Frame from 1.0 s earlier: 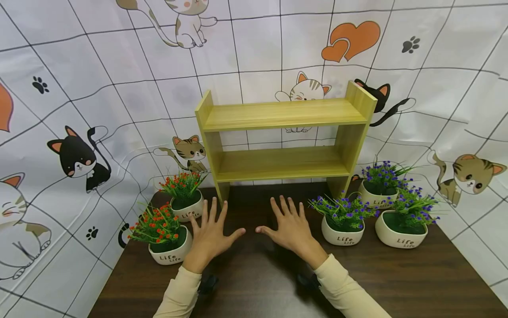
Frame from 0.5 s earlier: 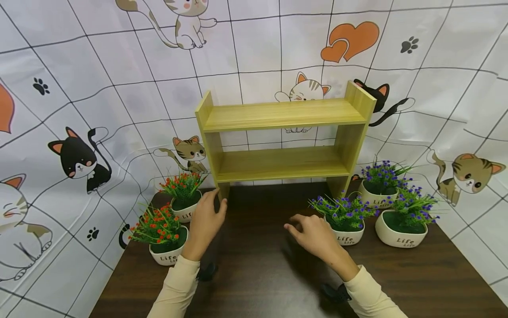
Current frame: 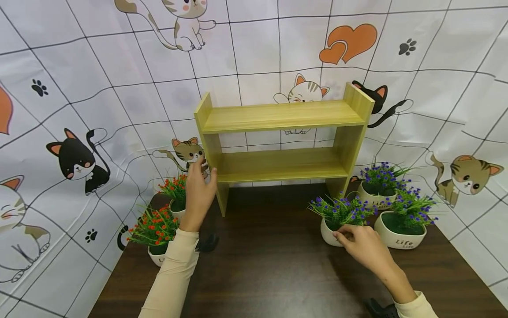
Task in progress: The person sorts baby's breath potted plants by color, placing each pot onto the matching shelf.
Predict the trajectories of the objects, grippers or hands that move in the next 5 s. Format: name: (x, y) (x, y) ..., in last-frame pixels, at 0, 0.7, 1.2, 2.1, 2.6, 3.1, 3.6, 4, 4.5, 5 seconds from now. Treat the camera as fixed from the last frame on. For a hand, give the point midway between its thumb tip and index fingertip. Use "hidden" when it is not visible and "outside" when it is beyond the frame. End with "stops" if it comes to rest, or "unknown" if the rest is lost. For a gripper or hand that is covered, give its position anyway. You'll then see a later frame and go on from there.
purple flower plant in white pot: (341, 222) (342, 223) (341, 223) (337, 217) (330, 204) (313, 184) (292, 177) (276, 172) (258, 166) (243, 164)
right hand: (329, 235) (349, 229) (344, 226) (343, 220) (332, 208) (317, 190) (299, 179) (282, 173) (264, 168) (247, 166)

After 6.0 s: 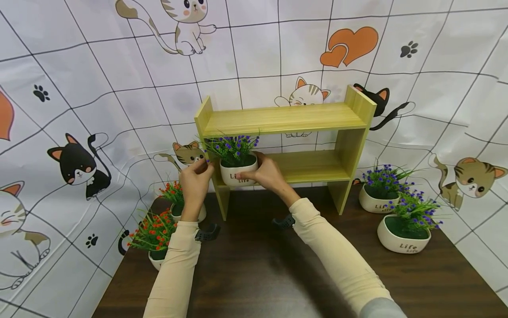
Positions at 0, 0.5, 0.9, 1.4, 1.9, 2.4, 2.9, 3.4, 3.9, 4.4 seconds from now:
right hand: (240, 163) (241, 160) (239, 161) (242, 159) (263, 158) (289, 166) (321, 171) (366, 175) (418, 177) (463, 196)

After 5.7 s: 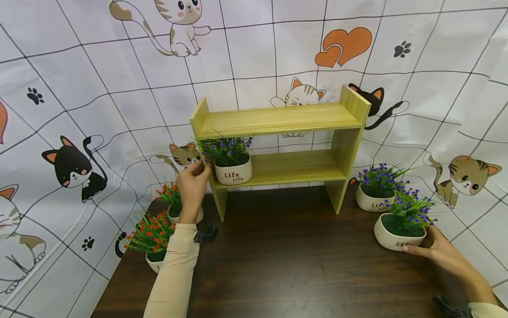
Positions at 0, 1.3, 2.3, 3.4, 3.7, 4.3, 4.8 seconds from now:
purple flower plant in white pot: (402, 225) (400, 226) (386, 209) (352, 193) (337, 186) (311, 172) (291, 164)
right hand: (403, 229) (406, 227) (386, 217) (357, 199) (342, 192) (315, 177) (296, 168)

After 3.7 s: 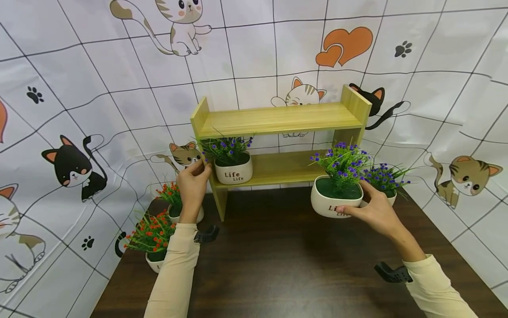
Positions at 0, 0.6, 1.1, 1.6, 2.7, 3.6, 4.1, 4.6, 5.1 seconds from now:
purple flower plant in white pot: (338, 186) (312, 172) (292, 164) (282, 163) (277, 156) stops
right hand: (343, 192) (316, 177) (296, 168) (285, 166) (280, 155) (280, 155) (288, 151) (306, 160) (333, 175)

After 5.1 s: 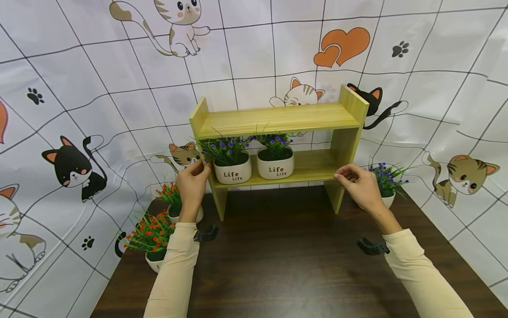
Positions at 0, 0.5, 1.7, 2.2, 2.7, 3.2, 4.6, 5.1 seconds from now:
purple flower plant in white pot: (384, 186) (384, 186) (384, 186) (375, 190) (373, 193) (376, 195) (391, 193) (388, 189)
right hand: (332, 175) (371, 186) (396, 195) (377, 192) (379, 194) (379, 195) (391, 203) (390, 199)

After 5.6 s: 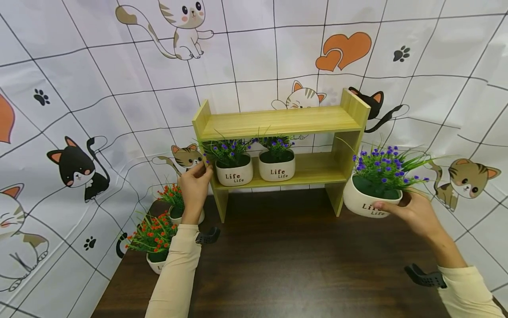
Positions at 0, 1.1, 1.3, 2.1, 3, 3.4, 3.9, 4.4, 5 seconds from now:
purple flower plant in white pot: (376, 185) (335, 168) (332, 166) (324, 163) (321, 158) stops
right hand: (376, 195) (338, 171) (335, 169) (329, 164) (326, 157) (326, 157) (328, 159) (347, 155) (344, 160)

